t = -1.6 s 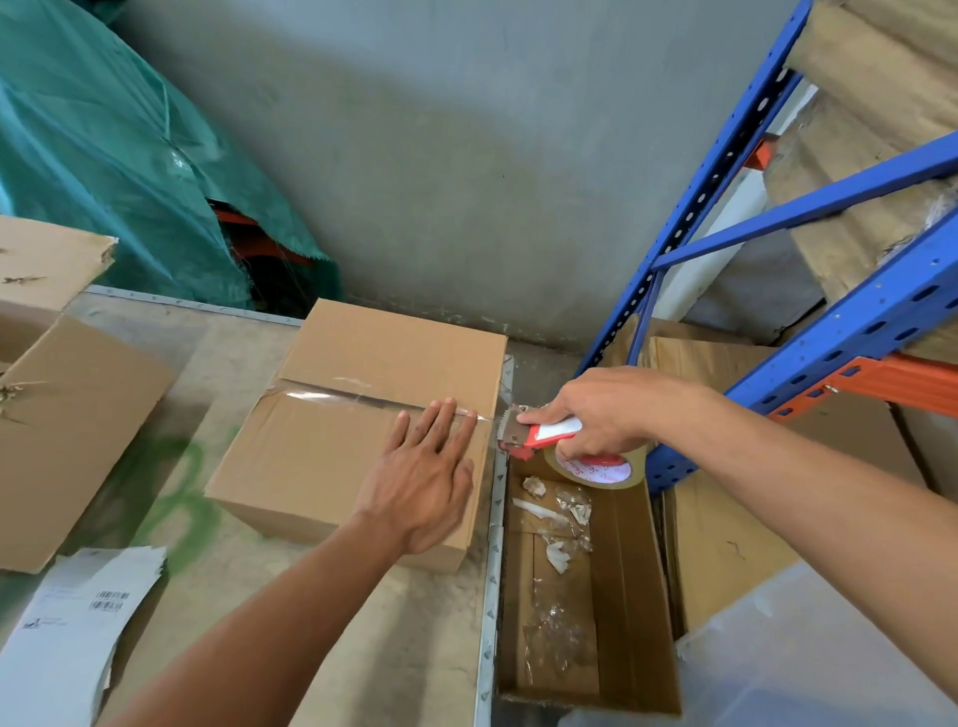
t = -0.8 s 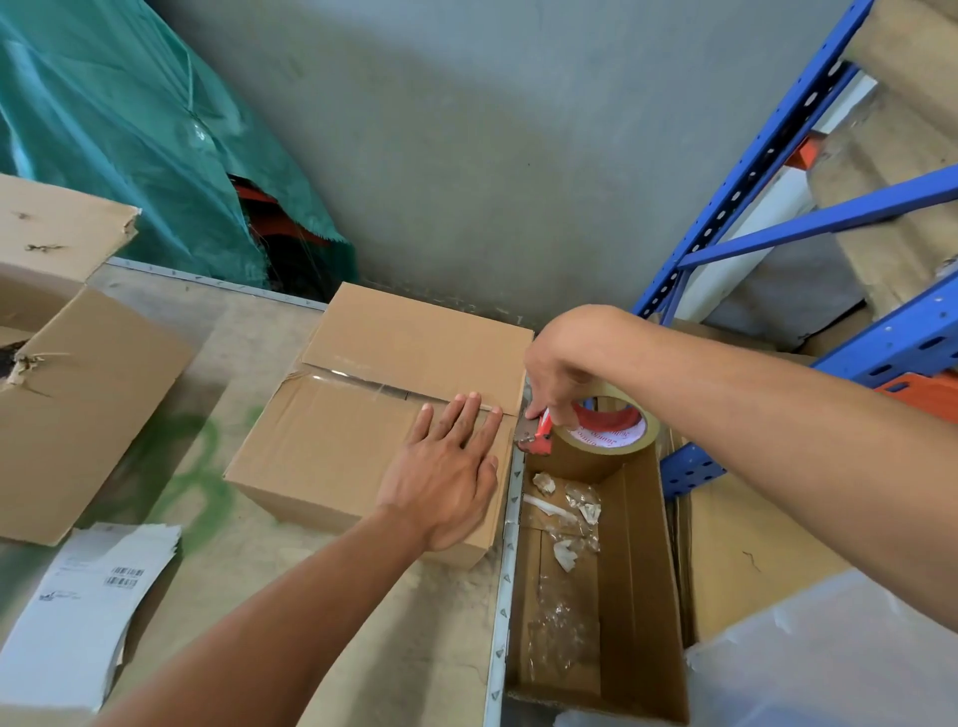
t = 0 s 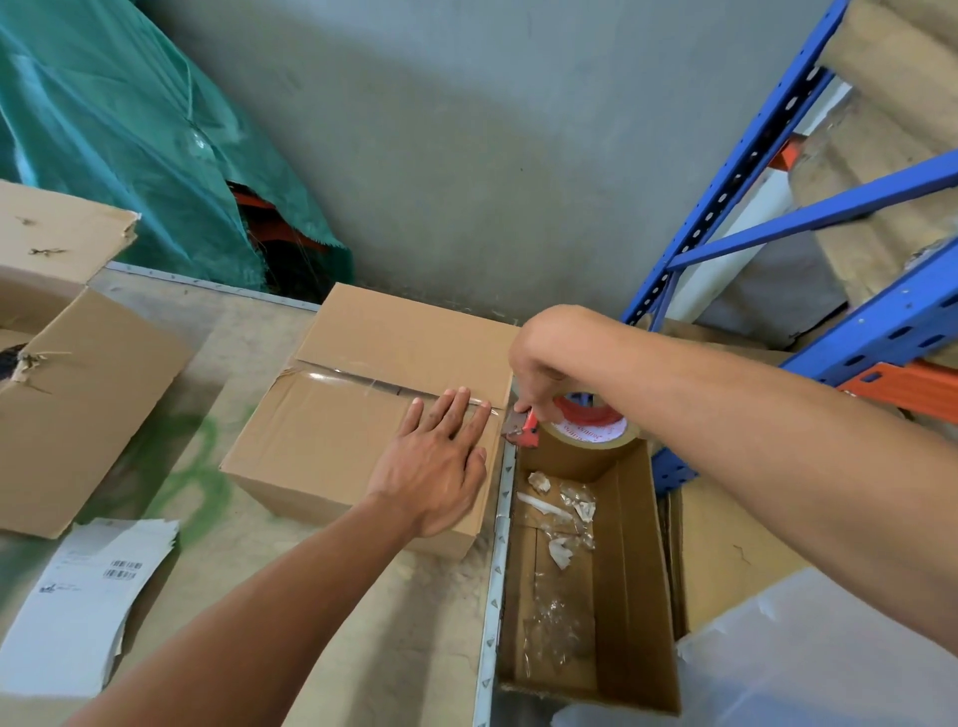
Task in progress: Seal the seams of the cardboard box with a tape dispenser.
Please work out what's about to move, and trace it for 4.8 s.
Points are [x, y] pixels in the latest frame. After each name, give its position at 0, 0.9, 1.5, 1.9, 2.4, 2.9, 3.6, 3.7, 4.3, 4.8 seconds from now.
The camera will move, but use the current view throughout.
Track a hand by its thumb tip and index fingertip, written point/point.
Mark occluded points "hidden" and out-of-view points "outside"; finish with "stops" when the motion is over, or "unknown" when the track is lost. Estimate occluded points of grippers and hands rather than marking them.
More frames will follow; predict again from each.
taped brown cardboard box: [379, 411] [383, 410] [378, 411] [378, 414] [375, 415] [375, 417] [377, 393] [374, 388] [367, 417] [371, 419]
red tape dispenser with clear tape roll: [579, 423] [630, 486] [533, 590] [408, 692] [395, 692] [400, 686] stops
left hand: [484, 444]/[485, 396] [483, 441]/[485, 392] [475, 451]/[480, 400] [431, 468]/[436, 411] [430, 470]/[434, 411] [422, 471]/[368, 414] [330, 428]/[271, 408] [308, 409]/[254, 377] [284, 442]/[249, 388] [279, 435]/[246, 385]
right hand: [551, 421]/[528, 405] [617, 485]/[620, 471] [513, 554]/[508, 537] [406, 657]/[419, 609] [408, 667]/[421, 627] [493, 402]/[496, 377] [456, 377]/[496, 348] [453, 394]/[501, 369] [416, 476]/[492, 418] [419, 482]/[491, 418]

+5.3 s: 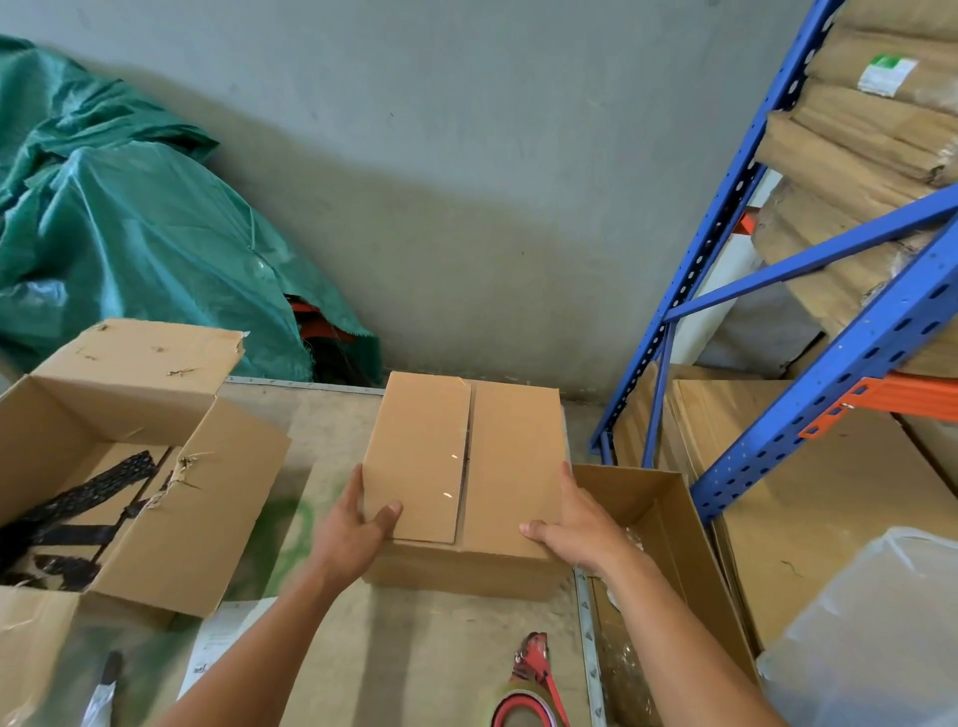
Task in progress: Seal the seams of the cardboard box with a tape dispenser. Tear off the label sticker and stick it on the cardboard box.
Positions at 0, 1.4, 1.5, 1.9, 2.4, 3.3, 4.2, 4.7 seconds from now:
taped brown cardboard box: [467, 474] [461, 477] [460, 477] [448, 510] stops
white barcode label sticker: [220, 636] [220, 636] [220, 636] [220, 636] [235, 672] [271, 640] [415, 445] [392, 428]
left hand: [399, 500]/[358, 465] [383, 503]/[350, 473] [380, 510]/[351, 479] [282, 585]/[287, 571] [201, 689]/[179, 678] [214, 645]/[226, 641] [388, 404]/[390, 410] [373, 360]/[383, 378]
right hand: [519, 519]/[564, 455] [518, 524]/[531, 467] [510, 524]/[518, 468] [397, 555]/[408, 501] [233, 692]/[272, 662] [275, 672]/[271, 643] [456, 419]/[456, 432] [439, 387]/[437, 392]

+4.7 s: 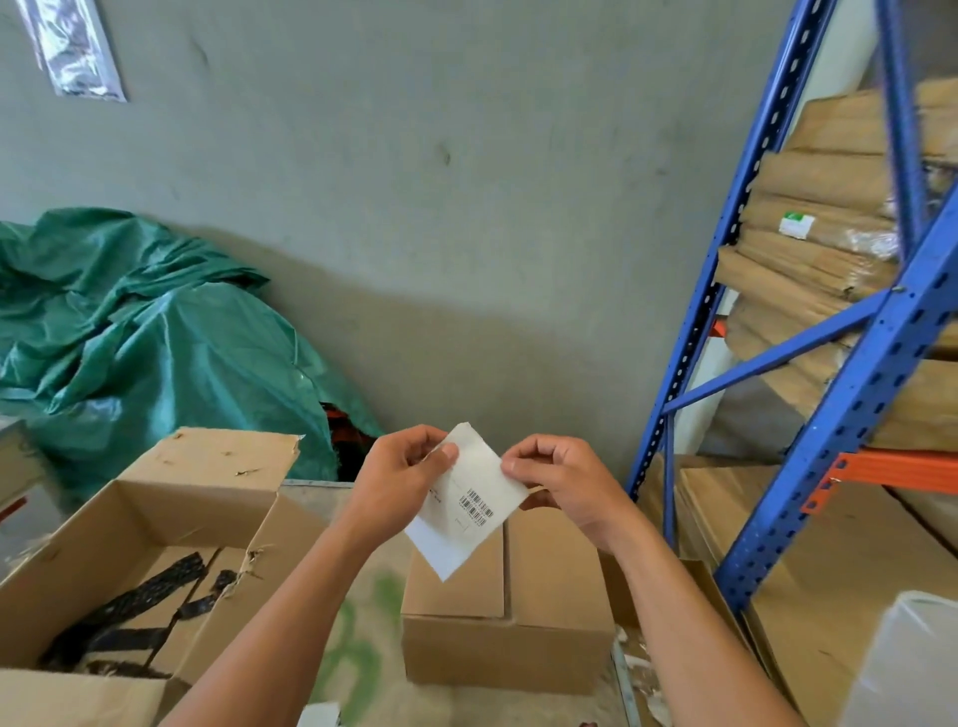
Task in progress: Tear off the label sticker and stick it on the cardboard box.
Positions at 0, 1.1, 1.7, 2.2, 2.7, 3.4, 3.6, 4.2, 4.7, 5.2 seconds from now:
white barcode label sticker: [463, 501] [452, 485] [515, 535] [489, 472] [469, 467] [446, 470] [454, 473] [471, 469] [452, 441] [449, 482]
white label backing paper: hidden hidden hidden [505, 540] [496, 538] [483, 479] [497, 485] [503, 501] [513, 504] [478, 651]
left hand: [452, 444]/[459, 458] [439, 427]/[450, 440] [499, 472]/[499, 468] [454, 461]/[467, 471] [434, 457]/[446, 465] [416, 442]/[426, 428] [417, 445]/[438, 452] [453, 448]/[463, 443] [424, 410]/[430, 410] [422, 427]/[430, 428]
right hand: [503, 464]/[500, 468] [510, 469]/[508, 474] [496, 472]/[492, 481] [510, 474]/[505, 489] [498, 468]/[496, 476] [508, 469]/[502, 474] [519, 476]/[513, 481] [509, 489]/[505, 495] [531, 525]/[530, 529] [518, 681]/[505, 677]

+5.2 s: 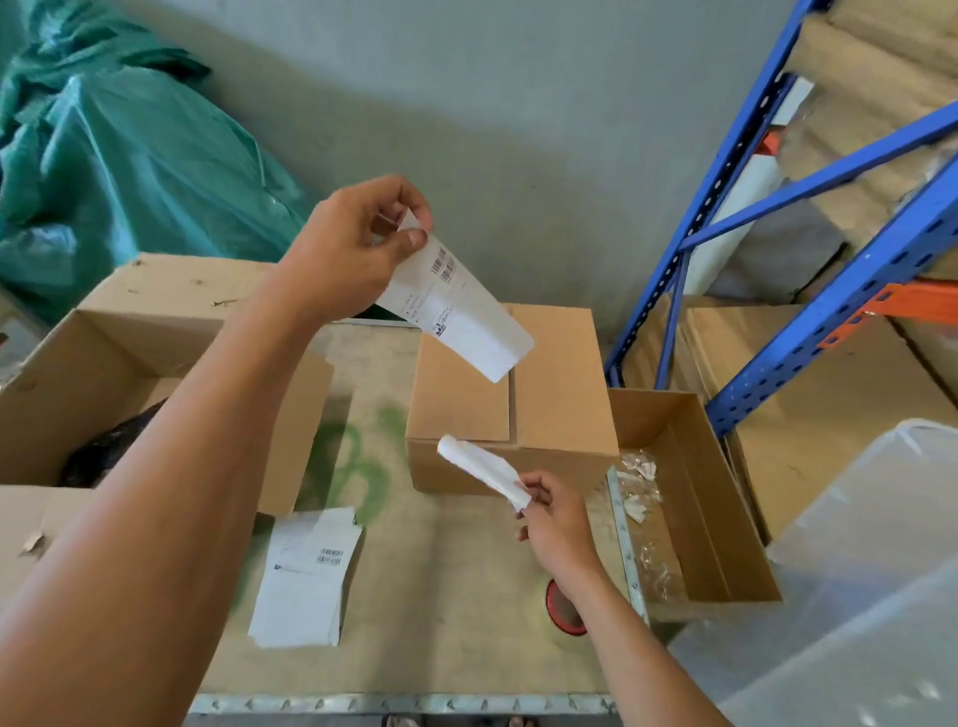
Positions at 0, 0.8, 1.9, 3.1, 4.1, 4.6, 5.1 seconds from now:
white barcode label sticker: [454, 304] [465, 424] [459, 377] stops
white label backing paper: [484, 469] [470, 574] stops
left hand: [418, 234]/[429, 234] [471, 355]/[493, 284] [431, 334]/[422, 332] [434, 331]/[413, 313] [436, 337]/[412, 312] [431, 340]/[436, 343] [450, 386]/[432, 331]
right hand: [522, 493]/[511, 491] [536, 523]/[507, 531] [487, 339]/[495, 328] [485, 345]/[492, 343] [492, 346]/[491, 341] [478, 356]/[470, 328] [461, 390]/[482, 330]

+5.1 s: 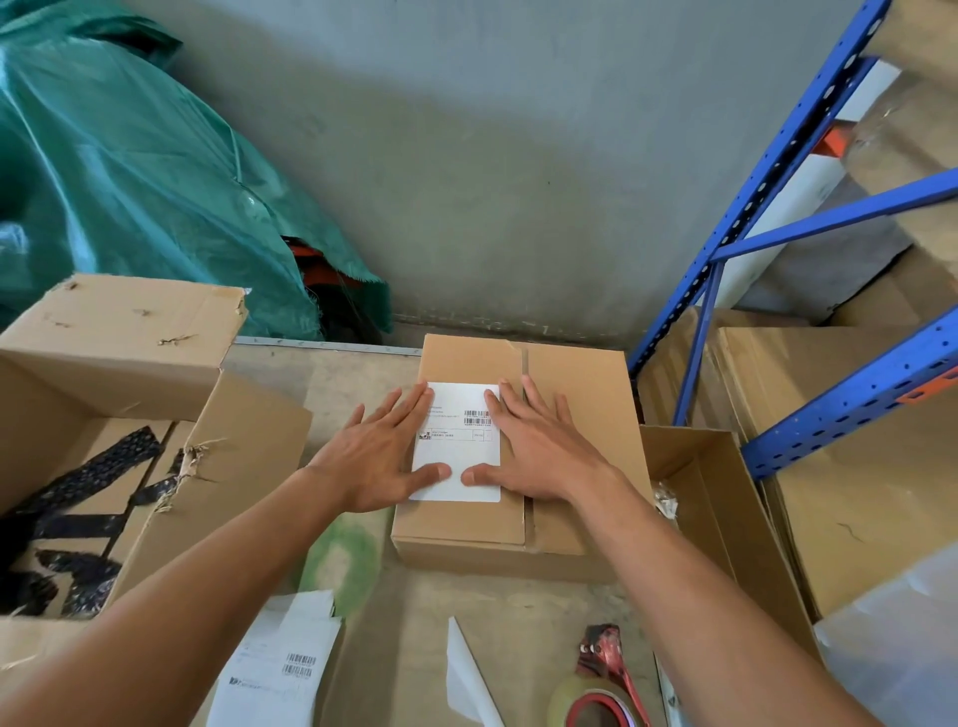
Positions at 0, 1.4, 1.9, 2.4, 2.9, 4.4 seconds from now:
white label backing paper: [469, 679] [469, 679] [469, 679] [463, 665] [539, 633] hidden
left hand: [449, 464]/[428, 386] [449, 462]/[427, 409] [485, 503]/[452, 439] [470, 522]/[425, 453] [498, 520]/[470, 478] [623, 540]/[593, 482]
right hand: [462, 469]/[490, 384] [521, 468]/[546, 413] [509, 556]/[511, 509] [478, 717]/[481, 677] [578, 676]/[564, 629] [687, 484]/[688, 466]

